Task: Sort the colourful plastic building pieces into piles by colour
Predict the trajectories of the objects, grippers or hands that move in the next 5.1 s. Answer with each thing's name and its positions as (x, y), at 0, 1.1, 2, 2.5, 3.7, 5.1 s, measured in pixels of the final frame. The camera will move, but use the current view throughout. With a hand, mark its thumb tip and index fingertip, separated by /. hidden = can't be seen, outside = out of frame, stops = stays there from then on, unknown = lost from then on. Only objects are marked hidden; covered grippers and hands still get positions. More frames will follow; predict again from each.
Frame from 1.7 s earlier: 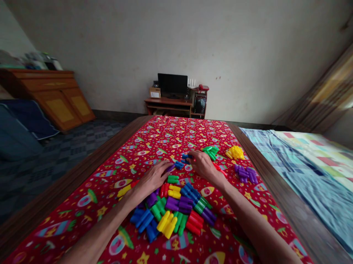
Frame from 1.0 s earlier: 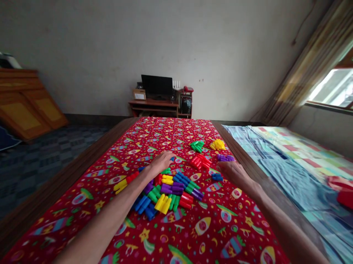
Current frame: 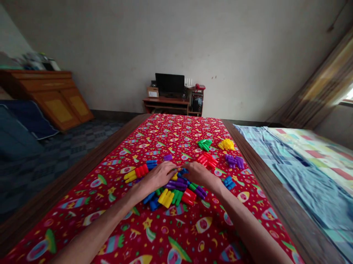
blue building piece: (184, 172) (219, 165) hidden hidden hidden hidden
blue building piece: (181, 180) (183, 168) (214, 172) (213, 173) (219, 178) (219, 178)
purple building piece: (201, 192) (201, 192) (201, 192) (201, 192) (236, 153) hidden
purple building piece: (181, 186) (181, 186) (181, 186) (181, 186) hidden (225, 147)
green building piece: hidden (176, 174) (176, 173) (174, 172) (168, 167) (168, 167)
left hand: (175, 170)/(178, 169) (180, 171)/(180, 167) (179, 176)/(182, 166) (175, 173)/(179, 169) (183, 191)/(190, 187) (182, 189)/(188, 181)
right hand: (186, 174)/(182, 171) (218, 163)/(222, 169) (226, 182)/(223, 177) (210, 184)/(209, 176) (234, 153)/(235, 152) (225, 152)/(223, 147)

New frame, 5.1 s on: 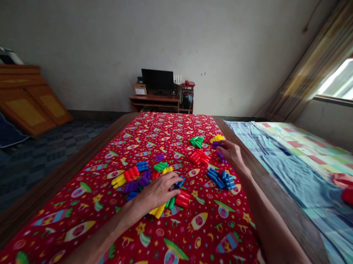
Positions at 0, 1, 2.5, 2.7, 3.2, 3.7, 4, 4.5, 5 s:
green building piece: (170, 202) (170, 202) (204, 141) (199, 144) hidden hidden hidden hidden hidden
green building piece: (161, 167) (161, 167) (163, 166) (162, 164) (158, 161) (196, 139) hidden hidden hidden
small green building piece: hidden hidden hidden hidden (164, 167) (164, 167) (165, 167) (166, 155) (198, 138)
left hand: (175, 188)/(182, 179) (166, 195)/(171, 189) (162, 176)/(169, 170) (158, 171)/(166, 166) (158, 165)/(156, 155) (162, 172)/(167, 166) (161, 170)/(163, 167) (157, 163)/(159, 161) (151, 161)/(156, 158)
right hand: (217, 148)/(215, 144) (189, 183)/(187, 179) (204, 144)/(208, 144) (199, 148)/(203, 146) (165, 162)/(166, 164) (198, 137)/(199, 139) (195, 137)/(195, 141) (172, 156)/(174, 157) (203, 138)/(198, 135)

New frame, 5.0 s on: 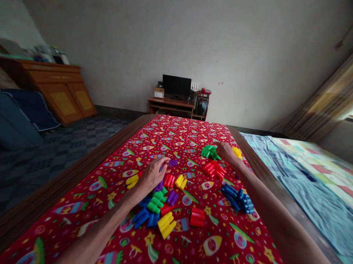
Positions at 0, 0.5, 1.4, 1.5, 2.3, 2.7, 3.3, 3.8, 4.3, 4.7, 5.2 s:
blue building piece: (156, 169) (156, 169) (161, 161) (160, 161) (184, 174) (210, 158) (236, 184) (236, 190) hidden hidden hidden
red building piece: (169, 180) (169, 180) (212, 168) (210, 168) (213, 169) hidden hidden hidden hidden hidden hidden
green building piece: (157, 201) (159, 199) (163, 193) stops
small purple building piece: (173, 198) (173, 198) (173, 198) (173, 198) (173, 198) (173, 198) (173, 198) (173, 198) (177, 185) (206, 175) (238, 165)
purple building piece: hidden hidden (163, 171) (163, 171) (163, 171) (163, 171) (163, 171) (163, 171) (164, 171) (160, 163) (160, 167)
left hand: (166, 165)/(170, 162) (159, 203)/(164, 179) (162, 162)/(164, 156) (162, 162)/(164, 157) (184, 172)/(186, 158) (165, 163)/(168, 159) (159, 167)/(161, 163) (158, 168)/(162, 164) (168, 172)/(172, 165) (163, 164)/(168, 160) (161, 170)/(164, 163)
right hand: (220, 149)/(214, 145) (183, 182)/(179, 178) (218, 166)/(212, 166) (218, 168)/(213, 169) (188, 176)/(183, 172) (214, 161)/(211, 162) (242, 185)/(235, 184) (240, 188)/(240, 192) (183, 185)/(178, 186) (181, 169)/(182, 172) (239, 163)/(240, 168)

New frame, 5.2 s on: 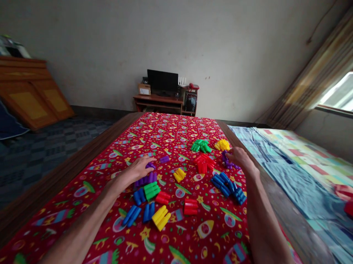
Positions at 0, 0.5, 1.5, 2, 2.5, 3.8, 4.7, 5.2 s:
red building piece: (191, 207) (191, 207) (191, 207) (191, 207) (191, 207) (191, 207) (202, 158) (202, 159)
small purple building piece: (164, 159) (164, 159) (164, 159) (164, 159) (176, 162) hidden hidden hidden
red building piece: (135, 171) (135, 171) (135, 171) (135, 171) (135, 171) (135, 175) (136, 169) (142, 166)
green building piece: (152, 191) (152, 191) (152, 191) (152, 191) (152, 191) (152, 191) (163, 178) (166, 180)
purple building piece: (151, 166) (152, 167) (226, 152) (229, 157) hidden hidden hidden hidden
left hand: (153, 168)/(156, 161) (154, 163)/(155, 160) (158, 158)/(162, 154) (161, 163)/(162, 155) (174, 162)/(173, 163) (146, 175)/(147, 167) (161, 181)/(166, 166) (144, 170)/(145, 162)
right hand: (227, 154)/(228, 158) (228, 157)/(227, 158) (228, 153)/(227, 157) (235, 149)/(232, 152) (181, 164)/(179, 166) (218, 157)/(216, 161) (201, 163)/(196, 154) (201, 158)/(197, 159)

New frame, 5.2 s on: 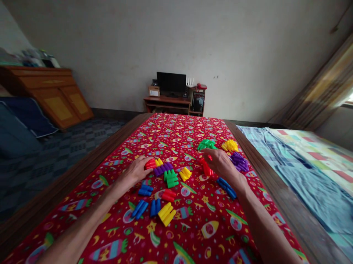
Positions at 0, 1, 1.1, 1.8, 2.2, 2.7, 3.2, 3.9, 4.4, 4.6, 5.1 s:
yellow building piece: (185, 174) (185, 174) (185, 174) (185, 174) (185, 174) (185, 174) (187, 162) (223, 140) (222, 143) (224, 145) hidden
red building piece: (150, 164) (209, 158) (209, 158) hidden hidden hidden hidden hidden hidden hidden hidden
small red building piece: (169, 196) hidden hidden (167, 170) (180, 168) (206, 158) hidden hidden hidden hidden hidden
green building piece: (171, 178) (171, 178) (171, 178) (171, 178) (171, 178) (167, 171) stops
left hand: (152, 168)/(153, 160) (177, 220)/(187, 205) (177, 220)/(187, 205) (173, 173)/(172, 162) (173, 172)/(171, 157) (166, 171)/(170, 166) (166, 175)/(172, 165) (164, 175)/(170, 169) stops
right hand: (207, 157)/(203, 159) (211, 154)/(210, 157) (211, 154)/(210, 158) unknown

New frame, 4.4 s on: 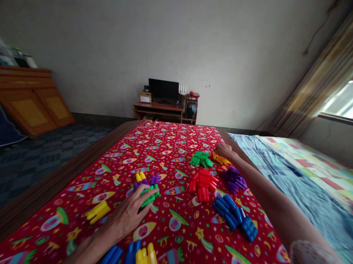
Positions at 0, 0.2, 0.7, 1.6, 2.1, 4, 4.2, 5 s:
green building piece: (149, 195) (149, 195) (150, 197) (155, 190) stops
right hand: (217, 149)/(217, 151) (219, 147)/(217, 149) (156, 212)/(147, 210) (220, 151)/(220, 151) (220, 152)/(218, 152) unknown

